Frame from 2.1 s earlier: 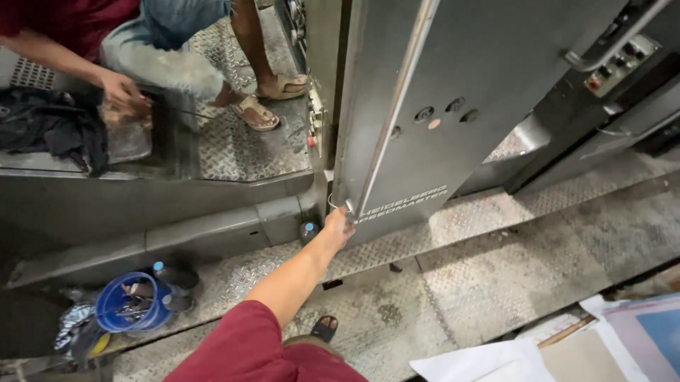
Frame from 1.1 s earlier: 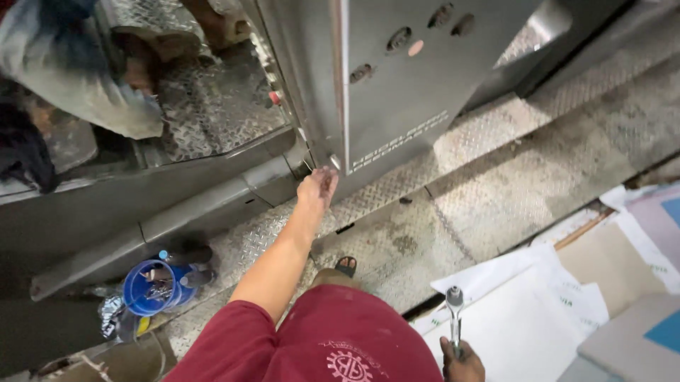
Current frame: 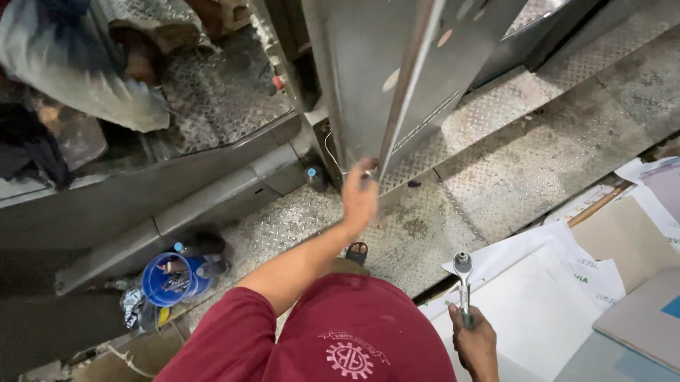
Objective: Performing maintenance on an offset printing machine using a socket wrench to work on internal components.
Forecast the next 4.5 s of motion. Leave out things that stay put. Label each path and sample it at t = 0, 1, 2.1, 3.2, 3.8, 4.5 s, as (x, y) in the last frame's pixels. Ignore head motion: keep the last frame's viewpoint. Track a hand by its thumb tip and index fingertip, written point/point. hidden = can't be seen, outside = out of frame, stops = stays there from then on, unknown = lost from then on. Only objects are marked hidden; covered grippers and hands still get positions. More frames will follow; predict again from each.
ratchet socket wrench with green handle: (464, 292) (442, 210) (627, 242) (534, 201) (522, 199) (475, 161)
gray metal machine door with long handle: (404, 85) (388, 85) (626, 127) (590, 126) stops
thin white cord: (328, 146) (313, 149) (317, 143) (338, 124) (338, 124) hidden
left hand: (368, 182)/(360, 158) (315, 160)/(315, 167) (315, 160)/(316, 168) (390, 219)/(386, 218) (413, 224)/(411, 223) (383, 174)/(378, 167)
right hand: (450, 307)/(453, 323) (416, 234)/(426, 222) (581, 228)/(596, 225) (538, 204)/(544, 195) (538, 201)/(528, 205) (488, 174)/(484, 170)

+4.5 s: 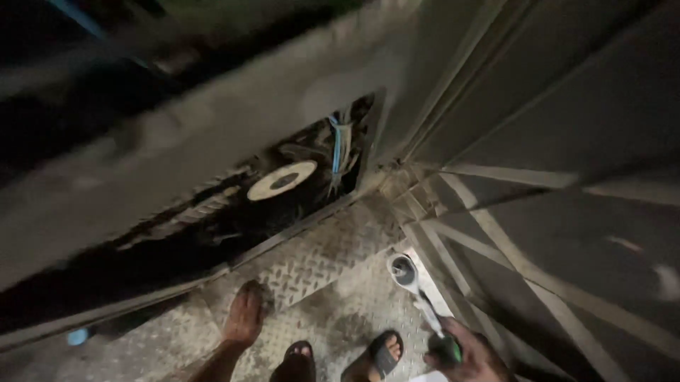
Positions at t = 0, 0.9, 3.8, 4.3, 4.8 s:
ratchet socket wrench with green handle: (426, 308) (341, 201) (331, 226) (333, 205) (295, 253)
right hand: (449, 354)/(443, 330) (345, 234)/(352, 195) (334, 243)/(326, 220) (336, 234)/(342, 200) (290, 275)/(286, 260)

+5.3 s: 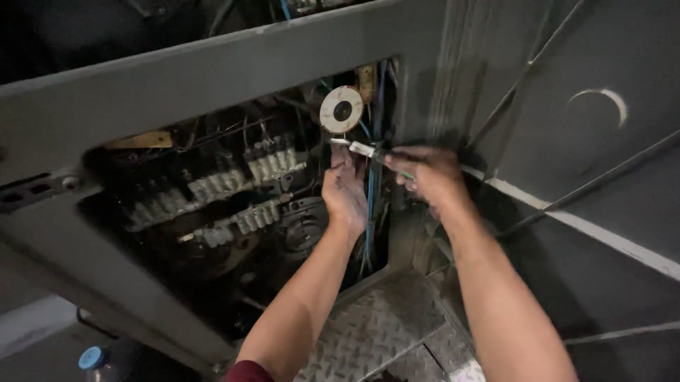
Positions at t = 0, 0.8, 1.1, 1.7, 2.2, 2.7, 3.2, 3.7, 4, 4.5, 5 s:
ratchet socket wrench with green handle: (374, 154) (351, 167) (367, 159) (333, 171) (363, 153) (313, 166) (357, 160) (320, 165) (332, 164) (369, 155) (322, 166)
left hand: (339, 166)/(341, 139) (332, 172)/(337, 147) (335, 168)/(338, 142) (327, 180)/(336, 173) (327, 163)/(334, 139) (323, 172)/(334, 165) (324, 165)/(332, 140) (324, 170)/(334, 153) (314, 179)/(334, 175) (333, 164)/(336, 143) (326, 171)/(329, 147)
right hand: (385, 168)/(382, 164) (360, 195)/(367, 184) (404, 176)/(402, 169) (319, 190)/(329, 180) (399, 148)/(398, 151) (294, 206)/(302, 194) (384, 157)/(383, 160) (304, 189)/(308, 181) (310, 190)/(314, 182) (398, 150)/(392, 153) (305, 189)/(309, 186)

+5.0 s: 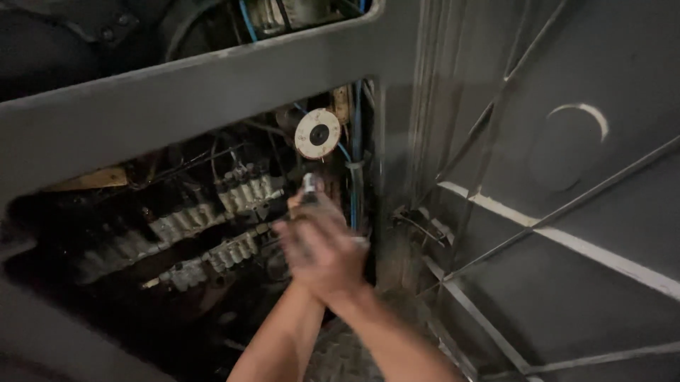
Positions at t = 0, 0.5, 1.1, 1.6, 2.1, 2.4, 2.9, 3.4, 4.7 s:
ratchet socket wrench with green handle: (309, 194) (336, 189) (303, 191) (335, 190) (322, 194) (301, 196) (353, 179) (283, 203) (304, 198)
left hand: (310, 197)/(312, 170) (310, 190)/(319, 179) (309, 190)/(312, 181) (301, 192)/(311, 164) (303, 193)/(316, 166) (297, 201)/(314, 194) (304, 191)/(311, 167) (310, 197)/(293, 187) (295, 206)/(305, 212)
right hand: (291, 222)/(296, 218) (341, 206)/(341, 200) (288, 203)/(297, 206) (352, 197)/(348, 195) (319, 207)/(323, 207) (272, 231)/(278, 220) (383, 176)/(379, 177) (253, 233)/(254, 225) (275, 224)/(287, 223)

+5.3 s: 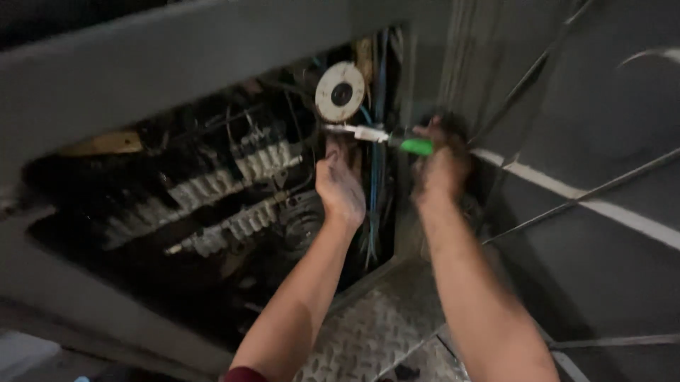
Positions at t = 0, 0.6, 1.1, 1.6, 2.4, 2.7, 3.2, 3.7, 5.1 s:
ratchet socket wrench with green handle: (386, 138) (334, 156) (381, 135) (317, 167) (373, 145) (307, 163) (362, 142) (313, 159) (313, 164)
left hand: (331, 154)/(335, 131) (328, 148)/(314, 144) (323, 156)/(330, 129) (309, 163)/(326, 155) (317, 158)/(326, 135) (321, 166)/(320, 158) (311, 149)/(326, 126) (310, 152)/(324, 138) (316, 150)/(326, 141)
right hand: (437, 122)/(431, 122) (320, 179)/(328, 179) (432, 118)/(413, 133) (277, 200)/(297, 193) (421, 125)/(411, 135) (278, 190)/(290, 187) (390, 135)/(384, 136) (297, 179)/(309, 176) (287, 199)/(296, 194)

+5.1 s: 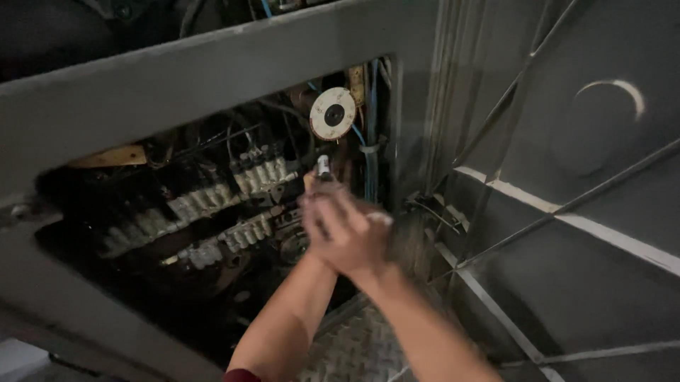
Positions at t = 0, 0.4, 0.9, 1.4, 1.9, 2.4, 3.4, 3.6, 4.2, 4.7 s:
ratchet socket wrench with green handle: (324, 176) (354, 166) (360, 167) (347, 164) (366, 156) (332, 162) (300, 184) (327, 178) (374, 155) (333, 176)
left hand: (321, 165)/(331, 156) (321, 169)/(330, 156) (330, 173)/(332, 157) (315, 162)/(329, 150) (319, 165)/(326, 144) (314, 161)/(327, 157) (319, 178)/(330, 166) (310, 174)/(322, 162) (321, 167)/(331, 154) (309, 173)/(323, 155)
right hand: (299, 209)/(307, 204) (370, 185)/(370, 184) (381, 174)/(383, 171) (364, 177)/(365, 178) (408, 149)/(408, 151) (329, 180)/(337, 174) (269, 210)/(285, 207) (325, 200)/(331, 194) (415, 152)/(418, 147) (335, 200)/(333, 186)

